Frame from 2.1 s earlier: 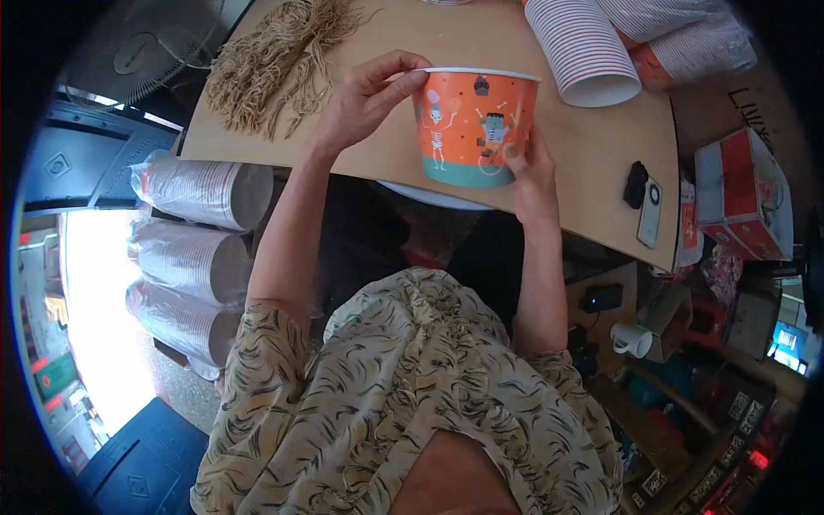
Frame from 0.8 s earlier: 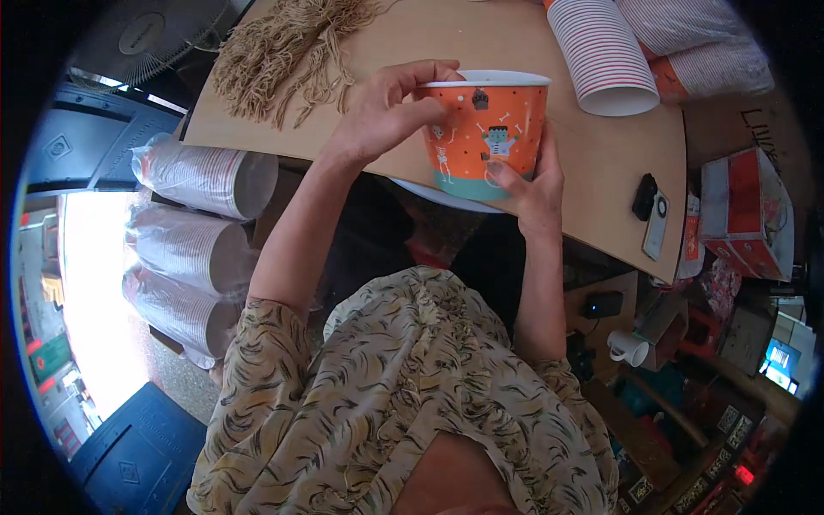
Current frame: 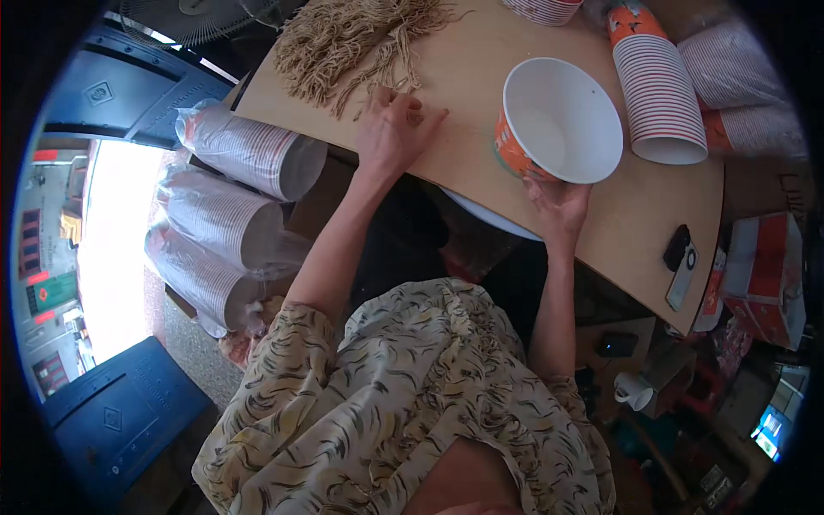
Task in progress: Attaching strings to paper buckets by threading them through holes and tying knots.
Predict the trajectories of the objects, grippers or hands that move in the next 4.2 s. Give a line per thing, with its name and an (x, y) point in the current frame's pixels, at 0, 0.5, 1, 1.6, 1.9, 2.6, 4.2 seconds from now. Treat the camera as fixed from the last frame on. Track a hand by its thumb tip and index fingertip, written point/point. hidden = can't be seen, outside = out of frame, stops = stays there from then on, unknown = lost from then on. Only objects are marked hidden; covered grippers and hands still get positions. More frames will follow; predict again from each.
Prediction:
tan twine string: (412, 109) (439, 195) (481, 212) (487, 221) (484, 225) (479, 239) (536, 241)
left hand: (434, 115)/(419, 111) (446, 167)/(443, 171) (475, 214)/(475, 215) (488, 230)/(484, 233) (491, 252)/(488, 255) (492, 270)/(487, 262) (408, 185)/(410, 175)
right hand: (532, 178)/(574, 151) (531, 223)/(517, 218) (486, 219)/(478, 217) (496, 237)/(492, 225) (499, 228)/(490, 225) (500, 243)/(491, 246) (551, 230)/(542, 231)

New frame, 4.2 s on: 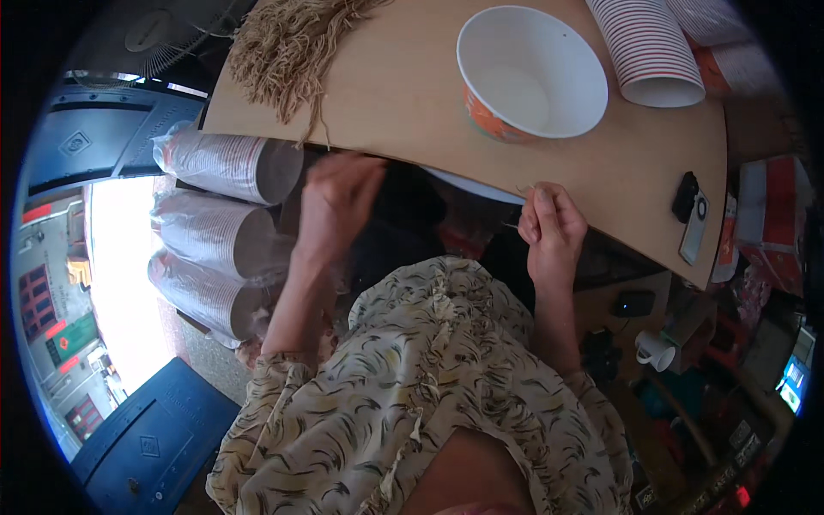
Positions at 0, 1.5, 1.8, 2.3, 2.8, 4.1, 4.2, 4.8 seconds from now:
tan twine string: (525, 206) (514, 195) (507, 197) (531, 189) (530, 147) (531, 139) (532, 139) (534, 150)
left hand: (378, 169)/(378, 157) (501, 201)/(505, 183) (494, 188)/(498, 185) (476, 107)/(488, 87) (505, 114)/(503, 98) (498, 119)/(506, 98) (500, 121)/(508, 99) (522, 158)/(528, 143)
right hand: (540, 192)/(530, 194) (524, 196)/(517, 193) (513, 205)/(508, 204) (532, 196)/(533, 190) (523, 153)/(535, 149) (525, 151)/(537, 145) (523, 150)/(538, 145) (523, 158)/(532, 154)

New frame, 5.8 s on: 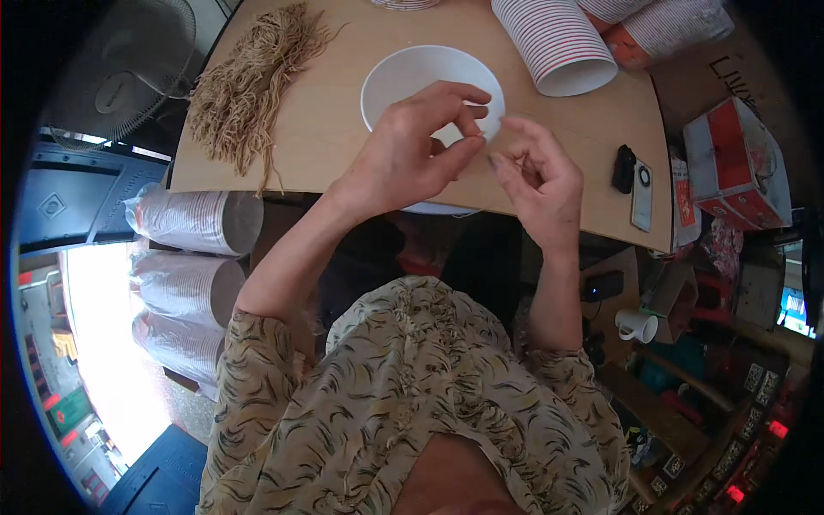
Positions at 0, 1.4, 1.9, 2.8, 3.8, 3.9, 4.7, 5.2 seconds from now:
tan twine string: (497, 152) (528, 149) (529, 159) (528, 150) (517, 148) (517, 147) (508, 142) (517, 145)
left hand: (476, 142)/(474, 136) (511, 139)/(508, 145) (507, 144)/(510, 148) (503, 144)/(505, 155) (499, 146)/(507, 135) (499, 144)/(507, 134) (498, 147)/(499, 138) (501, 150)/(501, 145)
right hand: (497, 160)/(507, 119) (532, 154)/(536, 120) (523, 152)/(526, 132) (548, 140)/(550, 136) (514, 146)/(512, 148) (515, 146)/(512, 148) (519, 144)/(513, 153) (530, 146)/(508, 152)

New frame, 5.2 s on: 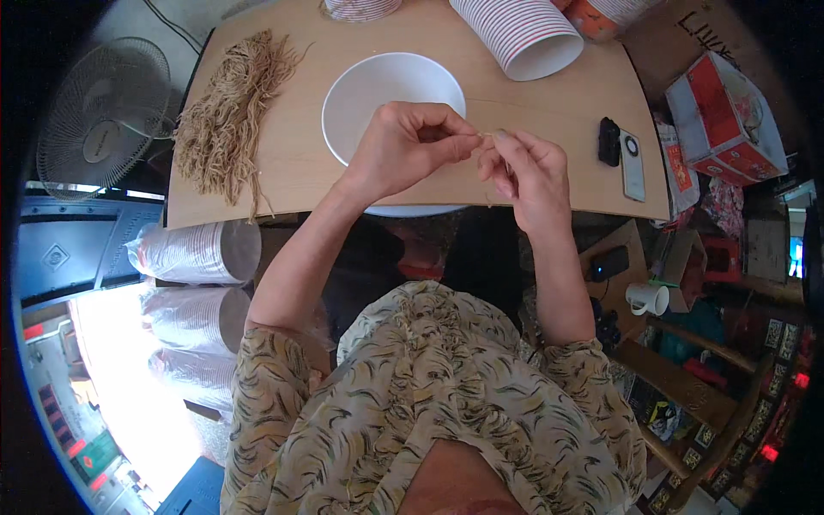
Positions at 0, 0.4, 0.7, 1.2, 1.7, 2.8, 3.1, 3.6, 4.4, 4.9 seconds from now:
orange printed paper bucket: (390, 108) (390, 108) (390, 108) (390, 108) (390, 108) (390, 108) (390, 108) (390, 108) (390, 108) (399, 86)
tan twine string: (487, 135) (484, 139) (475, 147) (467, 165) (473, 149) (474, 142) (483, 140) (494, 161) (533, 177) (519, 138)
left hand: (471, 143)/(471, 138) (467, 137)/(470, 135) (465, 142)/(467, 139) (463, 160)/(464, 152) (461, 145)/(465, 136) (450, 151)/(474, 114) (450, 153)/(473, 113) (469, 163)/(475, 153) (423, 187)/(426, 150) (423, 155)/(420, 137)
right hand: (499, 134)/(479, 144) (509, 126)/(490, 130) (482, 142)/(472, 136) (472, 161)/(466, 153) (478, 148)/(473, 148) (492, 131)/(485, 136) (505, 124)/(498, 130) (507, 156)/(511, 158) (636, 213)/(618, 208) (566, 205)/(547, 208)

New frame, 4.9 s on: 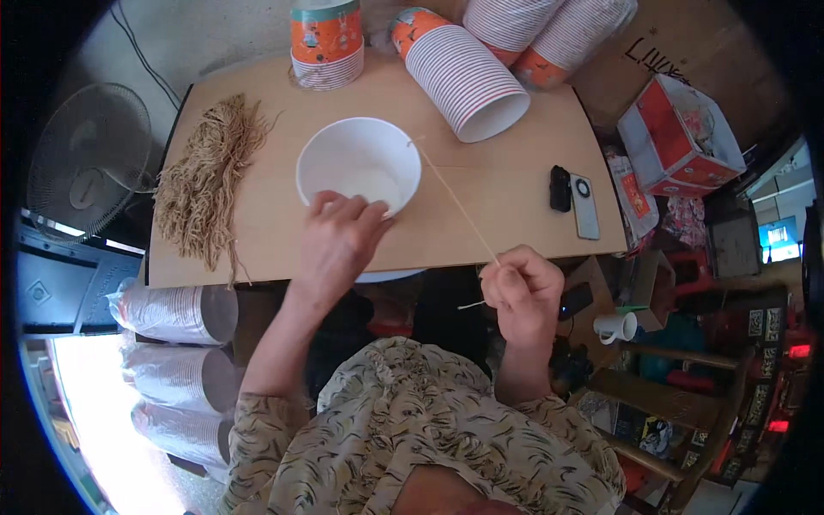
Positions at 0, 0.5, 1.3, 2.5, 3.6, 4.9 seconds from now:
tan twine string: (463, 212) (460, 200) (426, 180) (413, 219) (414, 188) (411, 181)
left hand: (383, 228)/(379, 212) (372, 235)/(367, 229) (413, 267)/(413, 256) (383, 281)/(384, 272) (375, 221)/(370, 212) (377, 224)/(376, 210)
right hand: (508, 267)/(493, 271) (506, 241)/(480, 240) (476, 194)/(460, 196) (413, 285)/(413, 282) (394, 240)/(400, 240) (394, 230)/(398, 224)

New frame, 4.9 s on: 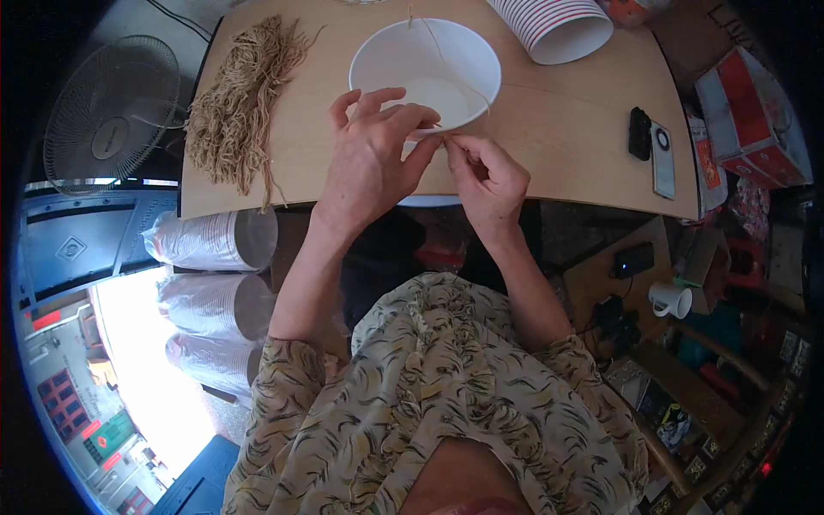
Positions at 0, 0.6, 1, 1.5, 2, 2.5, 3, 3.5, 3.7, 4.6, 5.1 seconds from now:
orange printed paper bucket: (425, 80) (424, 80) (428, 79) (434, 94) (440, 91) (431, 102) (423, 139) (416, 139) (416, 135) (404, 126) (404, 132)
tan twine string: (476, 93) (475, 88) (475, 90) (469, 91) (409, 110) (429, 97) (427, 119) (420, 128) (422, 131) (416, 108) (414, 107)
left hand: (433, 139)/(432, 122) (456, 141)/(439, 126) (448, 132)/(446, 127) (432, 138)/(426, 141) (393, 95)/(409, 106) (398, 94)/(411, 115) (421, 102)/(433, 126) (424, 111)/(437, 134) (403, 113)/(434, 131) (389, 126)/(407, 113) (396, 130)/(402, 113)
right hand: (453, 148)/(459, 141) (452, 142)/(453, 137) (453, 145)/(459, 137) (501, 108)/(493, 80) (445, 139)/(421, 117) (472, 139)/(462, 138) (456, 104)/(440, 77) (448, 127)/(446, 111) (457, 119)/(457, 110) (444, 93)/(441, 86) (420, 92)/(417, 93)

